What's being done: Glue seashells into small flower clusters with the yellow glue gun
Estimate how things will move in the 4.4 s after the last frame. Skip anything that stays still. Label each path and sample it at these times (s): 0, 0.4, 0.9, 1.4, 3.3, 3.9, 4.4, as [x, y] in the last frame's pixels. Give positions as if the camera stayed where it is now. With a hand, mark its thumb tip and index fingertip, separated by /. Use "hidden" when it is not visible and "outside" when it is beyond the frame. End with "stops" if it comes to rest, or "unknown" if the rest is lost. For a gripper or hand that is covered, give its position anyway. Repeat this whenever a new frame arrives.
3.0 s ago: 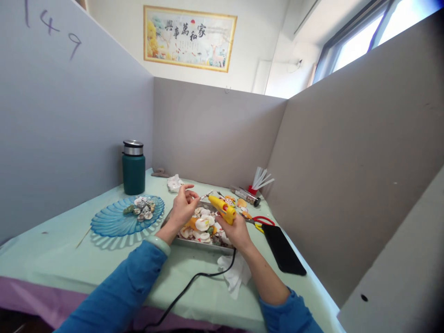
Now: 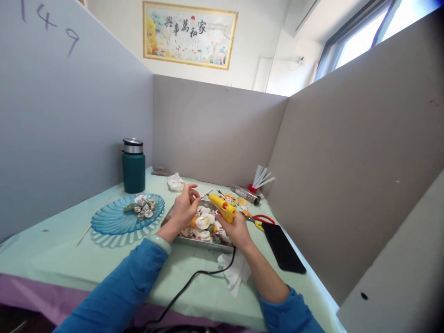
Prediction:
left hand: [198, 199]/[197, 187] [197, 199]/[199, 188] [196, 198]/[195, 187] [199, 196]/[193, 187] [199, 203]/[197, 197] [197, 203]/[198, 196] [198, 199]/[193, 192]

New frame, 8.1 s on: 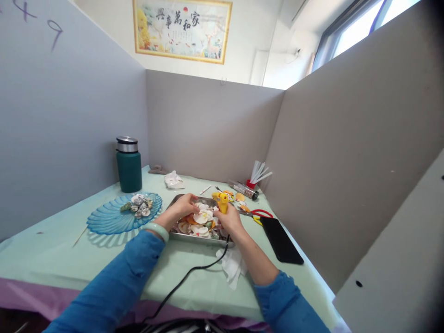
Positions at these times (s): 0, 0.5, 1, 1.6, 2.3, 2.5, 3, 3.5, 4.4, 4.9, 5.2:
yellow glue gun: [222, 200] [221, 200] [223, 199] [226, 197] [230, 195] [228, 196] [227, 195] [227, 195] [229, 195] [226, 196] [226, 196]
small white seashell cluster: [198, 208] [197, 207] [200, 207] [204, 206] [209, 206] [210, 206] [209, 206] [209, 205] [212, 209] [211, 207] [209, 205]

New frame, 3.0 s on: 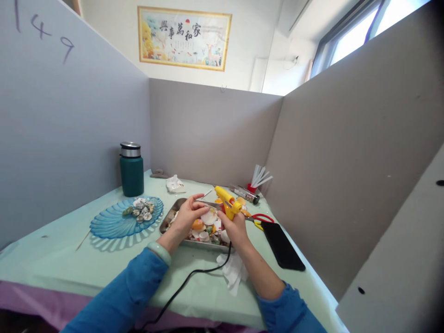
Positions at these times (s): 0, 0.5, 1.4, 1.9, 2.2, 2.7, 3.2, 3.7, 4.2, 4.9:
yellow glue gun: [228, 200] [228, 199] [230, 199] [227, 200] [227, 201] [227, 201] [229, 200] [229, 200] [229, 199] [218, 212]
left hand: [210, 208]/[204, 196] [210, 208]/[205, 196] [214, 214]/[210, 207] [213, 211]/[208, 201] [211, 208]/[206, 199] [212, 209]/[207, 200] [212, 211]/[208, 201] [214, 213]/[210, 200] [213, 211]/[209, 197] [204, 204]/[197, 194]
right hand: [219, 211]/[219, 207] [220, 210]/[220, 206] [219, 211]/[220, 208] [218, 210]/[220, 207] [217, 212]/[219, 208] [217, 212]/[219, 208] [218, 211]/[220, 207] [219, 211]/[220, 207] [219, 211]/[219, 206] [216, 222]/[219, 214]

